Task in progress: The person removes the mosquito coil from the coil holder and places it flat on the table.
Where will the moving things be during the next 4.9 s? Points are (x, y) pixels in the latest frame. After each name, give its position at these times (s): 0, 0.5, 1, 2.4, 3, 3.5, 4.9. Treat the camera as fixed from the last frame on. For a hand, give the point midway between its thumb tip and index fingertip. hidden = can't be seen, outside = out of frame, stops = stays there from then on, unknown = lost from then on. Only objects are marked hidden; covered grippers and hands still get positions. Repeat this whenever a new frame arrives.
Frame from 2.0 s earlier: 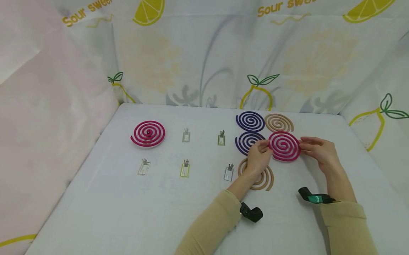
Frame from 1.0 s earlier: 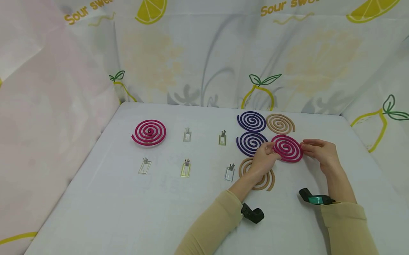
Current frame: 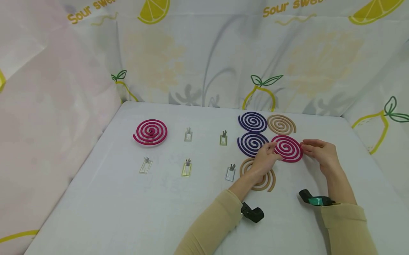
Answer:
left hand: (278, 150) (278, 150) (261, 150) (132, 131) (128, 133) stops
right hand: (301, 142) (301, 139) (293, 129) (177, 123) (161, 131) stops

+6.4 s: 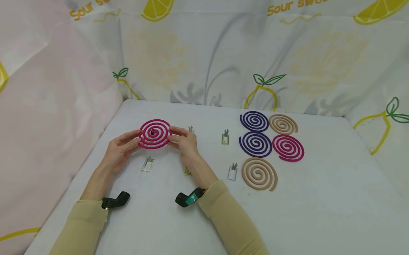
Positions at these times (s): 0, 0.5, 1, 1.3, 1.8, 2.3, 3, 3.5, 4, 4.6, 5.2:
pink mosquito coil: (155, 134) (172, 134) (196, 140) (207, 141) (223, 144) (240, 144) (261, 142) (264, 145) (273, 149) (288, 154) (292, 161)
left hand: (135, 135) (153, 134) (178, 138) (189, 140) (206, 141) (223, 140) (245, 138) (246, 141) (256, 144) (268, 149) (271, 156)
right hand: (164, 132) (182, 131) (208, 138) (219, 141) (236, 144) (253, 144) (274, 141) (277, 143) (287, 146) (299, 153) (304, 160)

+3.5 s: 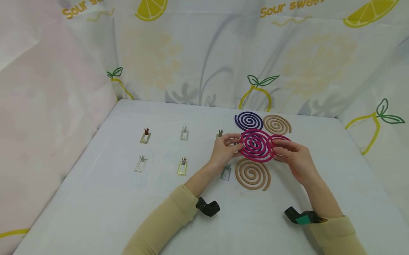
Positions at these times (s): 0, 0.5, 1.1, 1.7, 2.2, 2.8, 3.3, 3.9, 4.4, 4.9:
pink mosquito coil: (258, 145) (266, 149) (281, 154) (285, 161) (287, 168) (290, 176) (291, 177) stops
left hand: (239, 141) (249, 144) (262, 149) (264, 156) (267, 160) (271, 165) (273, 166) stops
right hand: (270, 143) (280, 146) (292, 153) (297, 160) (298, 165) (302, 171) stops

